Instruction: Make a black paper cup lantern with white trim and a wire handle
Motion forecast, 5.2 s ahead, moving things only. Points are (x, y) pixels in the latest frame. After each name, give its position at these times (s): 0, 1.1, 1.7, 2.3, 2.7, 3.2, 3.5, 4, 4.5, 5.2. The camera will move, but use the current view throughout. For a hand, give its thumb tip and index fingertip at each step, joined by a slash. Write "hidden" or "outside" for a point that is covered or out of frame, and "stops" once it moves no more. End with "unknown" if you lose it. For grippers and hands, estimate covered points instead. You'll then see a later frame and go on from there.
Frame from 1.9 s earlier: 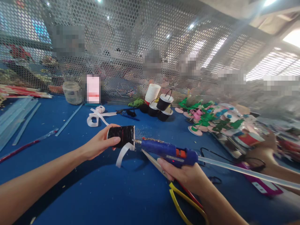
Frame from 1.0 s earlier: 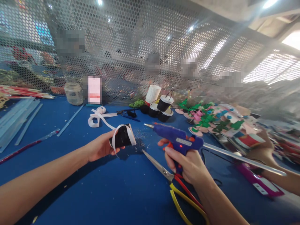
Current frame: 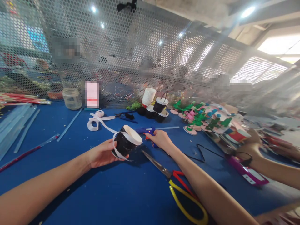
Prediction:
black paper cup: (127, 142) (128, 146) (125, 160) (124, 163) (123, 164) (121, 158) (123, 158) (123, 159) (124, 160) (126, 160)
white ribbon strip: (115, 147) (129, 153) (114, 154) (112, 140) (127, 147) (127, 143) (130, 145) (125, 142) (120, 140) (118, 145)
left hand: (116, 143)/(127, 141) (133, 157)/(130, 141) (129, 144)/(124, 148) (128, 143)/(125, 147) (130, 144)/(132, 151) (124, 135)/(133, 151) (123, 136)/(134, 153) (126, 138)/(133, 148) (130, 144)/(132, 147) (131, 147)/(134, 149)
right hand: (146, 134)/(154, 140) (139, 147)/(139, 151) (135, 156)/(137, 160) (135, 159)/(139, 163) (135, 162)/(139, 166) (136, 154)/(135, 159) (143, 146)/(139, 158) (133, 153)/(136, 160) (131, 154)/(136, 161) (130, 154)/(135, 162)

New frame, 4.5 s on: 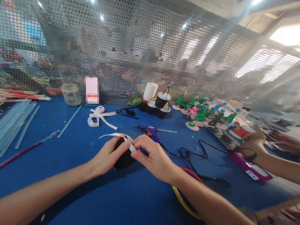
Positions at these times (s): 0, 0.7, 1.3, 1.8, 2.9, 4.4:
black paper cup: (124, 156) (126, 156) (126, 158) (126, 155) (122, 153) (124, 145)
white ribbon strip: (120, 136) (118, 141) (120, 139) (128, 140) (128, 137) (117, 142)
left hand: (130, 140)/(132, 143) (131, 143)/(134, 145) (131, 141)/(132, 146) (125, 135)/(133, 147) (124, 137)/(137, 150) (134, 155)/(132, 134)
right hand: (131, 150)/(136, 157) (130, 150)/(136, 158) (133, 146)/(136, 156) (140, 139)/(138, 152) (141, 142)/(136, 152) (132, 149)/(133, 153)

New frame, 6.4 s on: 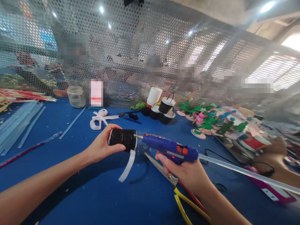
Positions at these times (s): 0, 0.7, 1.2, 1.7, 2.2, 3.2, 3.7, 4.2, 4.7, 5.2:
right hand: (158, 152)/(158, 156) (159, 154)/(162, 161) (158, 154)/(161, 161) (159, 155)/(163, 161) (160, 159)/(160, 161) (160, 155)/(164, 161) (161, 153)/(169, 164) (163, 153)/(171, 170) (161, 157)/(167, 167) (162, 154)/(173, 170)

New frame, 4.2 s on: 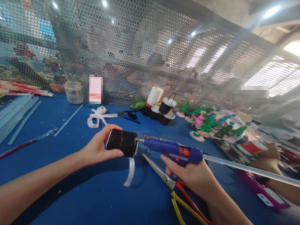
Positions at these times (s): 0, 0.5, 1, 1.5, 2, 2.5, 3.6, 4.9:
white ribbon strip: (131, 171) (131, 170) (131, 171) (129, 170) (128, 169) (130, 173) (126, 168) (129, 179)
blue hot glue gun: (174, 151) (174, 153) (174, 151) (172, 154) (169, 158) (177, 150) (171, 158) (174, 146)
left hand: (123, 152)/(122, 132) (123, 148)/(120, 131) (123, 150)/(120, 132) (122, 147)/(120, 131) (121, 144)/(119, 131) (122, 150)/(120, 133) (121, 142)/(118, 131) (123, 153)/(122, 134)
right hand: (162, 156)/(170, 174) (161, 160)/(166, 171) (162, 157)/(172, 175) (161, 160)/(170, 178) (158, 161)/(167, 175) (162, 157)/(171, 174) (159, 162)/(168, 181) (160, 151)/(167, 167)

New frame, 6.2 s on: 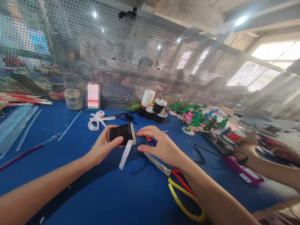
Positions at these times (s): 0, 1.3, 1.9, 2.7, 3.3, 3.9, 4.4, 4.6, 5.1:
black paper cup: (122, 134) (124, 148) (121, 155) (120, 159) (124, 152) (124, 152) (122, 155) (124, 155) (123, 158)
white ribbon strip: (126, 153) (121, 153) (125, 141) (127, 150) (127, 142) (129, 144) (129, 142) (131, 145) (128, 142)
left hand: (124, 137)/(119, 128) (128, 145)/(127, 146) (126, 137)/(123, 140) (128, 140)/(131, 151) (133, 147)/(133, 148) (132, 149)/(132, 141) (125, 136)/(131, 147) (125, 136)/(132, 150) (127, 138)/(131, 147)
right hand: (137, 147)/(136, 135) (133, 153)/(132, 156) (133, 157)/(133, 160) (131, 161)/(132, 166) (132, 154)/(135, 161) (132, 153)/(135, 160) (134, 150)/(135, 155) (138, 145)/(137, 155) (133, 148)/(137, 156)

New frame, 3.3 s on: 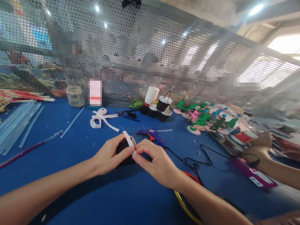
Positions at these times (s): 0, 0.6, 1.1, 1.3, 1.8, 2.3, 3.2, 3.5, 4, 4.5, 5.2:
black paper cup: (127, 152) (127, 152) (124, 154) (126, 155) (125, 157) (125, 158) (126, 158) (127, 156) (126, 157) (129, 152) (131, 155)
white ribbon strip: (129, 141) (131, 143) (131, 141) (133, 144) (130, 141) (127, 141) (134, 145) (133, 143) (129, 139) (132, 141) (135, 147)
left hand: (135, 147)/(136, 148) (135, 149)/(135, 140) (127, 134)/(134, 146) (127, 135)/(135, 149) (129, 137)/(134, 146) (133, 143)/(135, 146) (127, 135)/(139, 152) (131, 137)/(137, 147) (137, 148)/(136, 142) (139, 164)/(136, 139) (138, 169)/(136, 137)
right hand: (134, 154)/(138, 162) (134, 153)/(138, 160) (136, 150)/(138, 155) (142, 146)/(140, 156) (135, 148)/(140, 157) (137, 148)/(135, 155) (145, 155)/(142, 159) (147, 163)/(137, 157) (137, 156)/(139, 161) (138, 154)/(142, 162) (137, 154)/(140, 160)

